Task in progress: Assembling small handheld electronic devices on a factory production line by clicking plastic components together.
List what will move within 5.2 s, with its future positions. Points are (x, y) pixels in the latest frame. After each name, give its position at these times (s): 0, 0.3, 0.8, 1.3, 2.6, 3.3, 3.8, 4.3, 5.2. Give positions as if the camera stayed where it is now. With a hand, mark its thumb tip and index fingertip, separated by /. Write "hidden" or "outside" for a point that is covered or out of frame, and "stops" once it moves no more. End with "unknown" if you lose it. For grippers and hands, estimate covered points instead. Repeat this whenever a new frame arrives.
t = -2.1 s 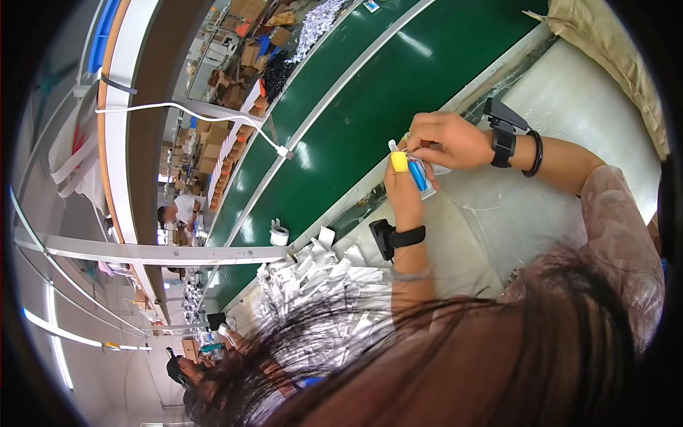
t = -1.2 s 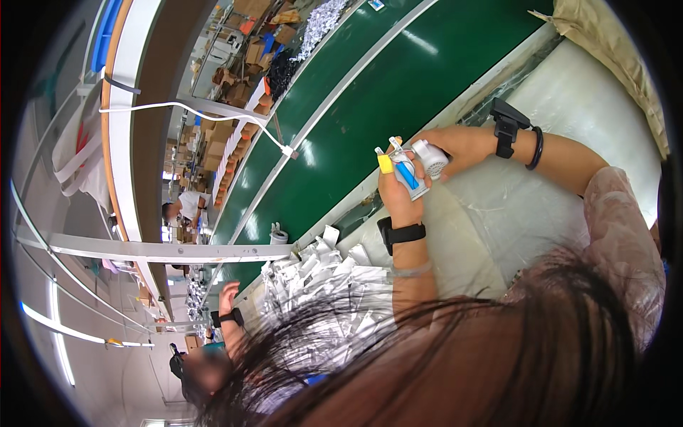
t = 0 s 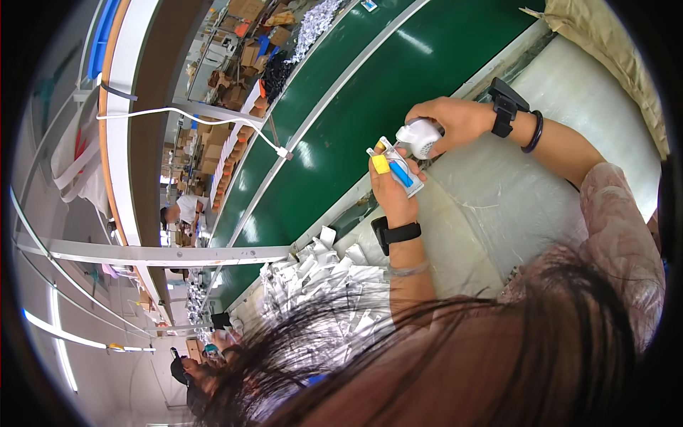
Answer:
white fan handle with blue battery: (400, 173) (415, 173) (430, 178) (440, 184) (447, 192) (460, 200) (450, 184) (436, 160) (416, 166)
round white fan head: (422, 138) (425, 113) (443, 120) (451, 128) (462, 132) (460, 139) (426, 126) (390, 124) (372, 139)
left hand: (375, 156)/(384, 142) (398, 150)/(406, 140) (403, 150)/(435, 155) (430, 150)/(449, 161) (447, 161)/(461, 163) (458, 164)/(467, 161) (433, 148)/(446, 143) (405, 140)/(413, 130) (394, 153)/(392, 140)
right hand: (437, 153)/(413, 125) (420, 128)/(403, 98) (433, 133)/(421, 115) (437, 141)/(434, 130) (448, 144)/(444, 136) (442, 152)/(443, 139) (420, 96)/(427, 99) (419, 121)/(415, 120) (421, 177)/(402, 150)

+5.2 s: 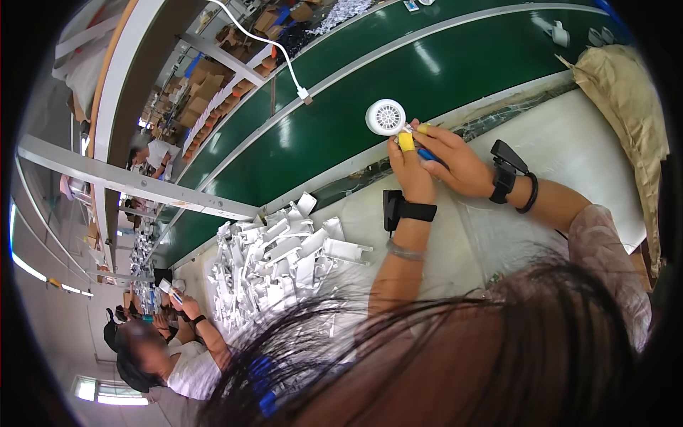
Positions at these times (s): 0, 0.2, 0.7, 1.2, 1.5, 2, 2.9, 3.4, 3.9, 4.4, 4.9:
white fan handle with blue battery: (424, 154) (423, 153) (427, 155) (428, 152) (428, 156) (411, 139) (410, 150) (409, 156) (415, 156) (427, 152) (429, 146)
round white fan head: (386, 117) (382, 117) (382, 116) (387, 115) (397, 116) (387, 115) (386, 110) (361, 126) (365, 126) (387, 120) (396, 119)
white plastic handle cover: (347, 251) (347, 251) (347, 251) (347, 251) (347, 251) (347, 251) (368, 188) (459, 132) (444, 141) (435, 143) (433, 139)
left hand: (405, 136)/(404, 124) (402, 134)/(405, 124) (400, 132)/(404, 122) (405, 132)/(408, 122) (411, 137)/(411, 128) (402, 134)/(405, 127) (416, 131)/(413, 123) (384, 137)/(383, 128) (391, 136)/(379, 128) (412, 138)/(400, 124) (409, 140)/(405, 121)
right hand: (428, 164)/(417, 133) (428, 165)/(416, 134) (434, 151)/(422, 130) (432, 160)/(423, 131) (433, 163)/(423, 134) (410, 191)/(394, 182) (361, 196)/(354, 185) (465, 145)/(458, 123) (447, 156)/(445, 134) (431, 158)/(433, 135) (432, 154)/(433, 129)

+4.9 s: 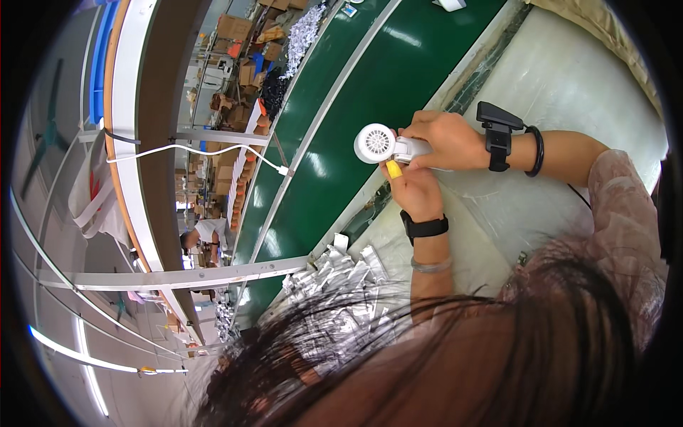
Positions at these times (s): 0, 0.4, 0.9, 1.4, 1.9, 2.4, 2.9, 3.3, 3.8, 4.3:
white fan handle with blue battery: (412, 157) (419, 158) (411, 166) (406, 156) (407, 159) (362, 179) (338, 176) (329, 196) stops
round white fan head: (375, 143) (379, 146) (361, 155) (353, 159) (358, 159) (332, 164) (324, 161) (313, 179) stops
white plastic handle cover: (414, 147) (419, 151) (413, 160) (406, 166) (406, 166) (362, 177) (338, 175) hidden hidden hidden
round white fan head: hidden hidden hidden (440, 18) (440, 18) (440, 18) (440, 18) (440, 18) (440, 18) (397, 59)
left hand: (391, 161)/(383, 142) (409, 151)/(389, 139) (385, 157)/(375, 146) (375, 164)/(371, 144) (380, 163)/(370, 148) (342, 168)/(342, 163) (351, 171)/(326, 179) (397, 153)/(390, 144) (421, 145)/(426, 137) (426, 142)/(425, 132)
right hand: (417, 163)/(409, 138) (420, 162)/(410, 138) (422, 173)/(429, 170) (423, 193)/(425, 176) (428, 190)/(427, 172) (431, 183)/(423, 166) (428, 182)/(425, 172) (430, 175)/(433, 177) (438, 167)/(439, 169) (385, 52)/(396, 38)

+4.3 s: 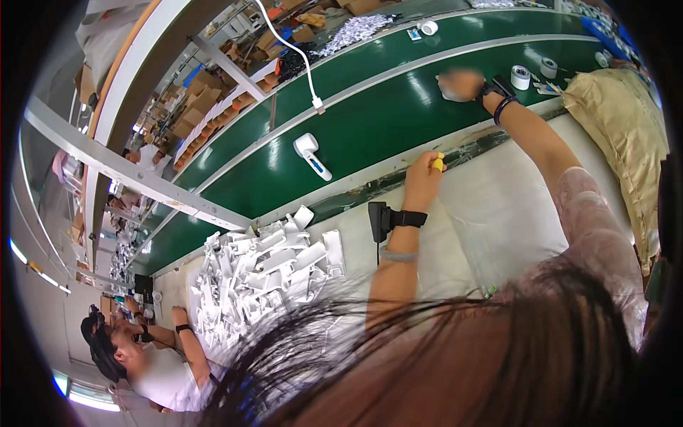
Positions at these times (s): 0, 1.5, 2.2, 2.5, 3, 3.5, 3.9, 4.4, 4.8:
white fan handle with blue battery: hidden (441, 173) (425, 167) (425, 159) (425, 171) (436, 162) (440, 160) (441, 156) (444, 152)
round white fan head: (449, 89) (500, 153) (511, 165) (512, 169) (470, 161) (470, 163) stops
left hand: (436, 163)/(439, 155) (474, 180)/(457, 152) (443, 170)/(437, 151) (444, 161)/(437, 147) (424, 150)/(435, 151) (443, 159)/(444, 145) (448, 161)/(444, 141) (445, 158)/(445, 144) (447, 152)/(448, 147)
right hand: (439, 79)/(451, 76) (460, 129)/(458, 129) (467, 166)/(464, 170) (470, 174)/(469, 169) (455, 148)/(456, 142) (456, 154)/(457, 150) stops

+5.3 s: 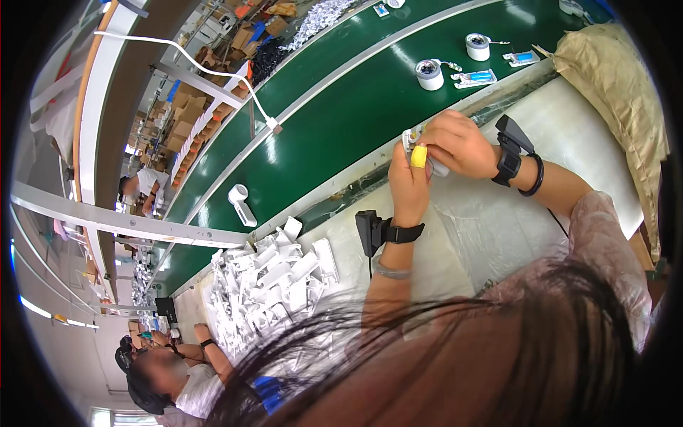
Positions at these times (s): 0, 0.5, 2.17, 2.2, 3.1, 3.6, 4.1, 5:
white fan handle with blue battery: (414, 147) (414, 148) (339, 159) stops
round white fan head: (439, 167) (438, 165) (350, 140) stops
white fan handle with blue battery: (476, 78) (476, 78) (427, 120) (426, 127) (413, 166) (407, 154) (409, 151) (417, 148)
round white fan head: (429, 75) (429, 75) (397, 96) (397, 97) (459, 164) (470, 173) (438, 161) (440, 162)
left hand: (420, 147)/(422, 142) (420, 146)/(425, 148) (404, 150)/(414, 146) (405, 150)/(418, 146) (408, 148)/(413, 142) (408, 150)/(407, 140) (414, 153)/(408, 138) (420, 157)/(414, 139)
right hand: (431, 148)/(425, 141) (433, 148)/(427, 143) (441, 124)/(447, 108) (437, 134)/(443, 117) (444, 164)/(440, 160) (443, 157)/(443, 152) (427, 152)/(427, 146) (430, 150)/(430, 145)

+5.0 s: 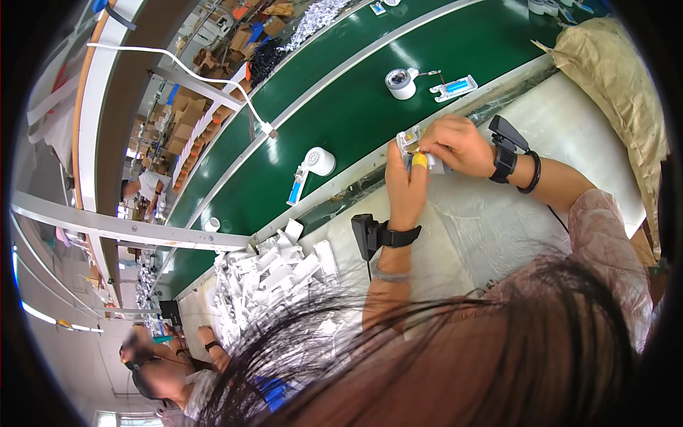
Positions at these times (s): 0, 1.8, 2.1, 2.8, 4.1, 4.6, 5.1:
white fan handle with blue battery: (413, 149) (349, 162) (309, 148) stops
round white fan head: (435, 164) (354, 131) (284, 142) stops
white fan handle with blue battery: (456, 88) (456, 88) (420, 109) (398, 151) (382, 151) (396, 161) (397, 155)
round white fan head: (400, 83) (400, 83) (400, 83) (366, 114) (462, 163) (445, 165) (429, 167)
left hand: (419, 157)/(412, 139) (338, 162)/(340, 150) (373, 154)/(369, 142) (382, 152)/(394, 146) (383, 148)/(385, 142) (391, 150)/(395, 146) (405, 153)/(397, 134)
right hand: (428, 150)/(428, 145) (444, 110)/(439, 85) (434, 118)/(429, 92) (410, 157)/(422, 150) (426, 162)/(430, 163) (417, 143)/(412, 138) (414, 149)/(412, 143)

